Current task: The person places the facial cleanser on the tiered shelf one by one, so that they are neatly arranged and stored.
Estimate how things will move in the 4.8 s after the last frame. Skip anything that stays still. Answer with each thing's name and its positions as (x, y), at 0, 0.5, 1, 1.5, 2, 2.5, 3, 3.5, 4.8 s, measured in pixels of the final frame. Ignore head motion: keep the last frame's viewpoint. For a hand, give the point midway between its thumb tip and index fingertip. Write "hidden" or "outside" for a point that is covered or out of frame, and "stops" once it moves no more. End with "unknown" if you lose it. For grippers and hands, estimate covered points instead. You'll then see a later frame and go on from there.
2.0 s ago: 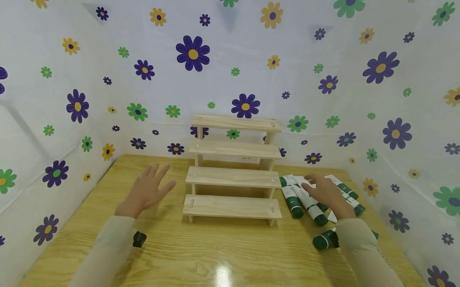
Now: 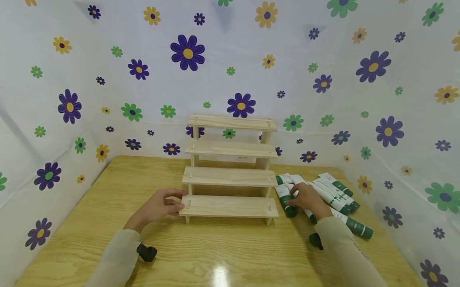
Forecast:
white and green facial cleanser tube: (285, 200) (284, 200) (285, 199) (288, 187) (292, 177) (296, 160) (288, 145) (281, 136) (252, 114)
right hand: (288, 197) (287, 199) (288, 198) (291, 189) (294, 180) (298, 164) (290, 150) (283, 141) (254, 121)

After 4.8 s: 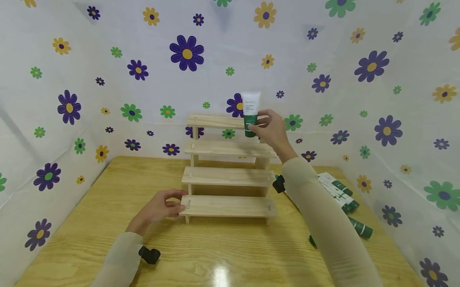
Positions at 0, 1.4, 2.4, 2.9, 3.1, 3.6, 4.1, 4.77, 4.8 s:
white and green facial cleanser tube: (251, 114) (215, 104) (211, 103) stops
right hand: (254, 121) (220, 111) (215, 113) (215, 113) (216, 113) (216, 114) (215, 114) (229, 118) (230, 119)

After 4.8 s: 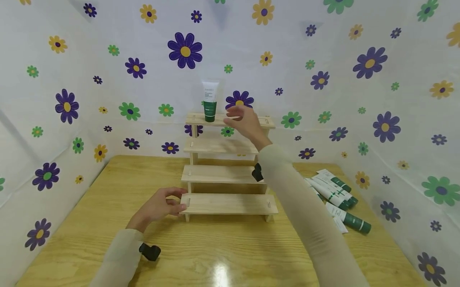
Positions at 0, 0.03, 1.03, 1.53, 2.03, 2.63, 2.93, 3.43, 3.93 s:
right hand: (228, 116) (228, 117) (263, 135) (282, 149) (296, 161) (320, 190) (332, 200) (345, 210) (345, 215)

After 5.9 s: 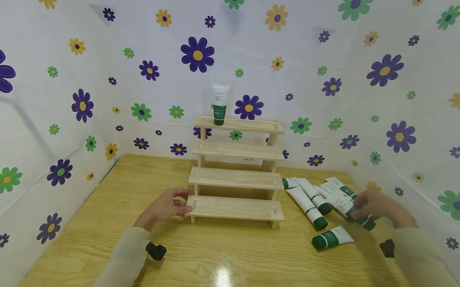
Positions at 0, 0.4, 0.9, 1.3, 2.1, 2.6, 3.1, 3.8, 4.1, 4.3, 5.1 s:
white and green facial cleanser tube: (351, 210) (335, 188) (314, 164) (303, 149) (284, 136) (280, 129) (275, 123) (267, 116) (264, 114) (262, 111) (253, 108)
right hand: (350, 209) (337, 189) (314, 165) (302, 151) (286, 138) (281, 132) (275, 125) (268, 120) (265, 117) (263, 115) (254, 112)

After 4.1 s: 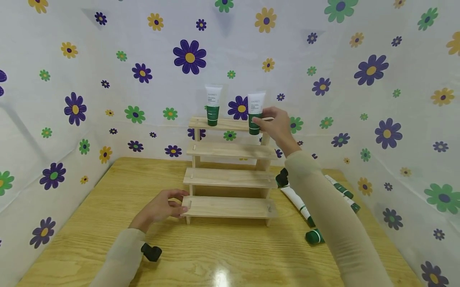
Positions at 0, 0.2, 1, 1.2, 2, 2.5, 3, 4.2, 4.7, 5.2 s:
white and green facial cleanser tube: (255, 113) (253, 111) (245, 108) (243, 109) stops
right hand: (257, 117) (255, 115) (247, 112) (246, 113) (244, 111) (243, 111) (244, 111) (291, 150) (309, 188) (325, 219)

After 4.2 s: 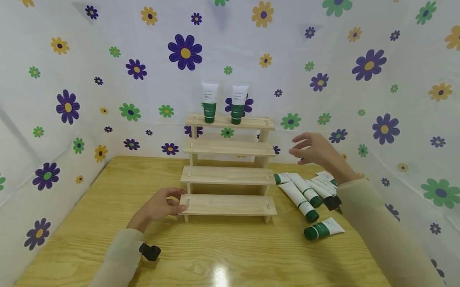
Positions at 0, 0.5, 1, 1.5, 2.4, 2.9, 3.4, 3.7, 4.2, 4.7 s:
white and green facial cleanser tube: (324, 229) (324, 229) (324, 229) (324, 229) (326, 230) (330, 226) (328, 208) (323, 193) (310, 174) (299, 164)
right hand: (289, 147) (307, 185) (323, 215) (323, 215) (324, 221) (327, 215) (326, 196) (321, 183) (308, 164) (299, 151)

